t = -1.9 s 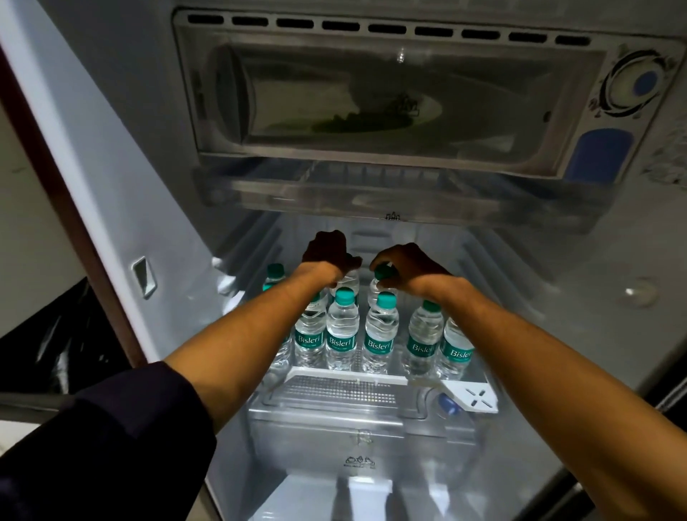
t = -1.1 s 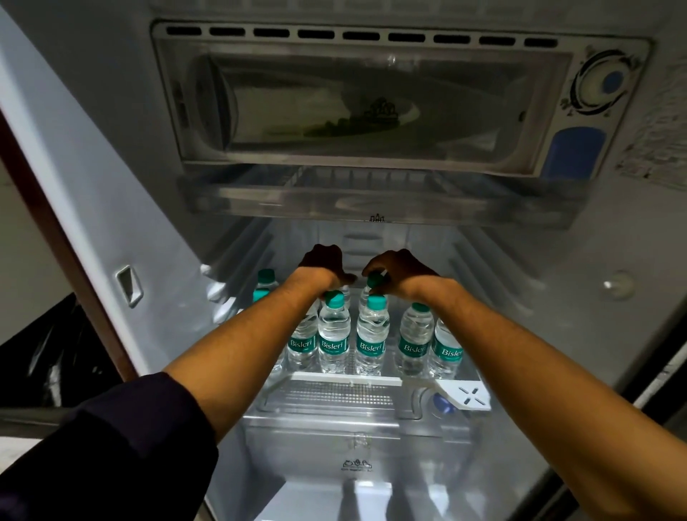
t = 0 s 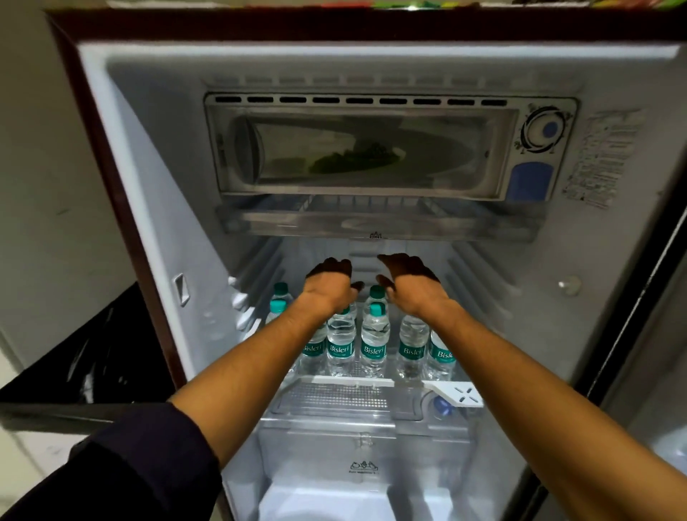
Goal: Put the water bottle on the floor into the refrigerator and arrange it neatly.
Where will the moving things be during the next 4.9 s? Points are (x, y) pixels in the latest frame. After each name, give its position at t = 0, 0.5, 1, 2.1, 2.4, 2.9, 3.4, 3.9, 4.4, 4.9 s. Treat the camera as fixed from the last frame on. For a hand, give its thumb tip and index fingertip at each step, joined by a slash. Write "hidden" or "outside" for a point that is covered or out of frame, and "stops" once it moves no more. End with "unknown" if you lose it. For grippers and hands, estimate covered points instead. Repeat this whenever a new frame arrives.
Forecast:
left hand: (361, 282)/(345, 271) (355, 337)/(331, 286) (276, 502)/(247, 441) unknown
right hand: (380, 277)/(380, 253) (356, 328)/(370, 284) (290, 460)/(308, 397) outside unknown

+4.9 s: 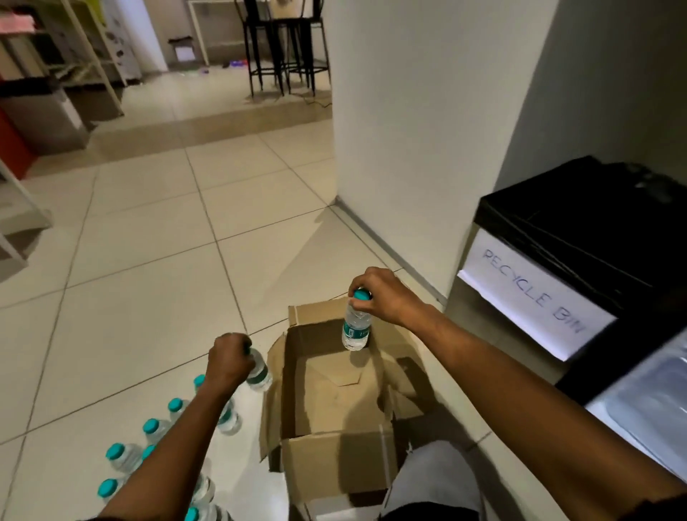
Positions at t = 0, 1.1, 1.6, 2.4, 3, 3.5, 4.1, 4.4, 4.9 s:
clear water bottle with teal cap: (255, 368) outside outside outside outside outside outside outside outside
clear water bottle with teal cap: (357, 321) outside outside hidden hidden hidden hidden outside outside
left hand: (246, 357)/(249, 347) outside outside outside outside outside outside outside outside
right hand: (352, 303)/(352, 295) outside outside unknown

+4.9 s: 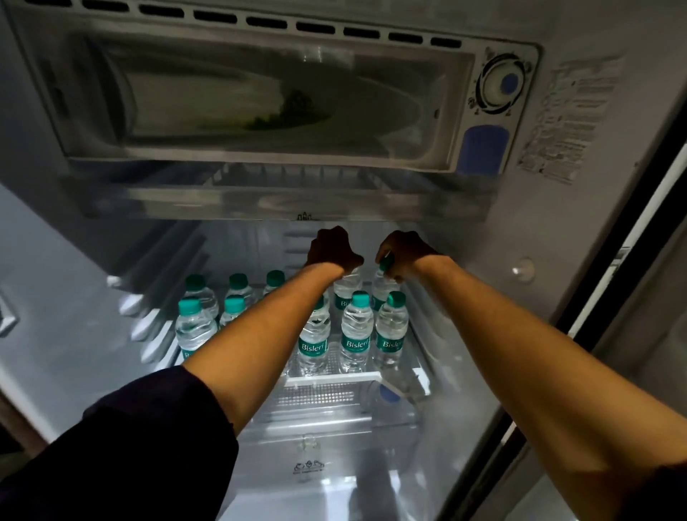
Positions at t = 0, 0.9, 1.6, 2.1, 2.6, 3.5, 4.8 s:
clear water bottle with teal cap: (384, 284) (387, 290) (385, 289) (396, 298) stops
left hand: (364, 257)/(339, 242) (368, 275)/(348, 255) (376, 275)/(353, 260) (366, 263)/(344, 263) (281, 409)/(245, 342) outside unknown
right hand: (389, 275)/(378, 262) (394, 286)/(380, 273) (388, 284)/(377, 272) (380, 271)/(382, 248) (281, 384)/(305, 316) outside unknown

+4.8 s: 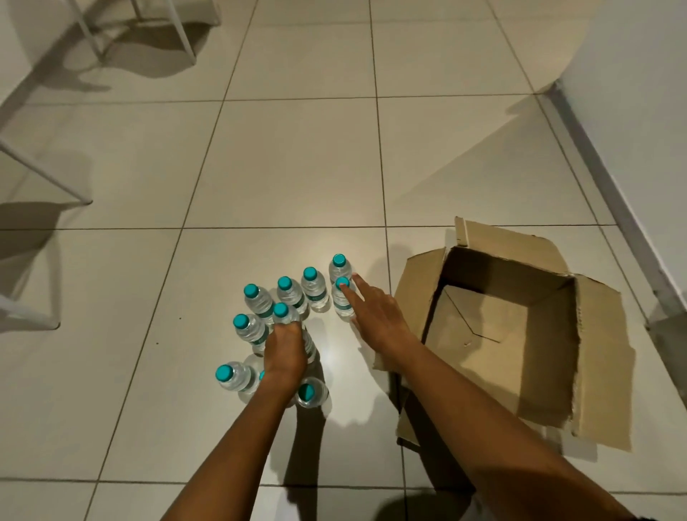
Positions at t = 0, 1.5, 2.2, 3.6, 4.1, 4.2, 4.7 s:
clear water bottle with teal cap: (304, 347) (387, 349) outside hidden hidden hidden hidden
clear water bottle with teal cap: (345, 299) (516, 362) outside hidden hidden hidden hidden
left hand: (300, 338)/(301, 334) (379, 325)/(379, 303) outside unknown
right hand: (358, 321)/(346, 279) (539, 354)/(541, 335) outside unknown

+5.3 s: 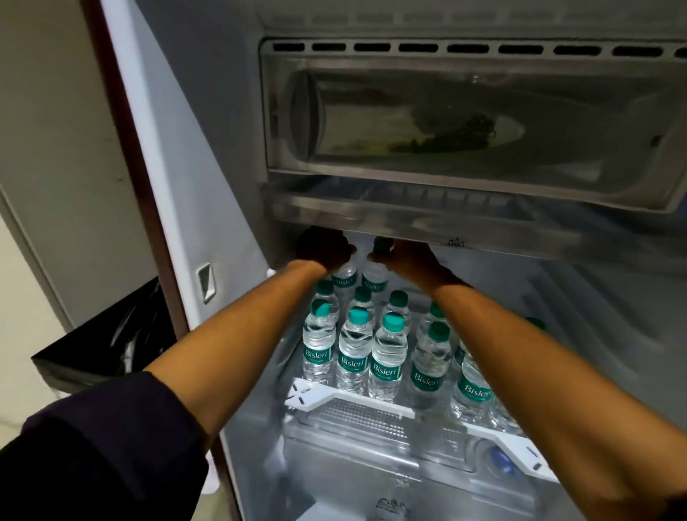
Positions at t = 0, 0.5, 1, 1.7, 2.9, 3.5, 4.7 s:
clear water bottle with teal cap: (343, 275) (340, 287) (340, 293) (337, 298) stops
clear water bottle with teal cap: (376, 273) (371, 285) (374, 291) (374, 295) (374, 295) hidden hidden
left hand: (356, 242)/(341, 242) (351, 271)/(341, 251) (349, 276)/(341, 259) (358, 258)/(345, 232) outside/(204, 472) outside unknown
right hand: (369, 256)/(379, 253) (361, 284)/(367, 274) (360, 284)/(368, 276) (364, 267)/(379, 241) (261, 509)/(293, 413) outside unknown

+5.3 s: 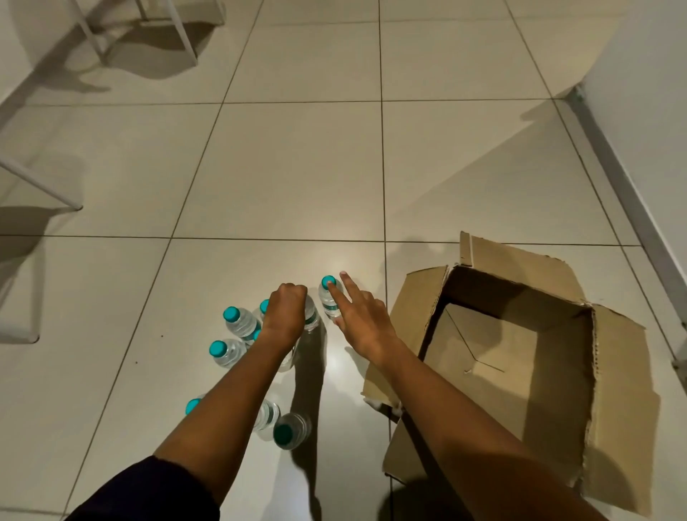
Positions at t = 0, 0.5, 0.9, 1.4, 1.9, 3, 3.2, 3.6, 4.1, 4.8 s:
clear water bottle with teal cap: (307, 313) (309, 312) (305, 321) (333, 338) (531, 448) hidden hidden hidden hidden hidden
clear water bottle with teal cap: (331, 298) (335, 312) (356, 331) (423, 355) outside hidden hidden hidden hidden hidden
left hand: (302, 307)/(304, 293) (306, 309)/(308, 290) (298, 321)/(302, 312) (324, 337)/(332, 320) (575, 447)/(590, 403) unknown
right hand: (337, 321)/(333, 279) (348, 332)/(338, 303) (370, 350)/(364, 320) (446, 363)/(443, 332) outside unknown

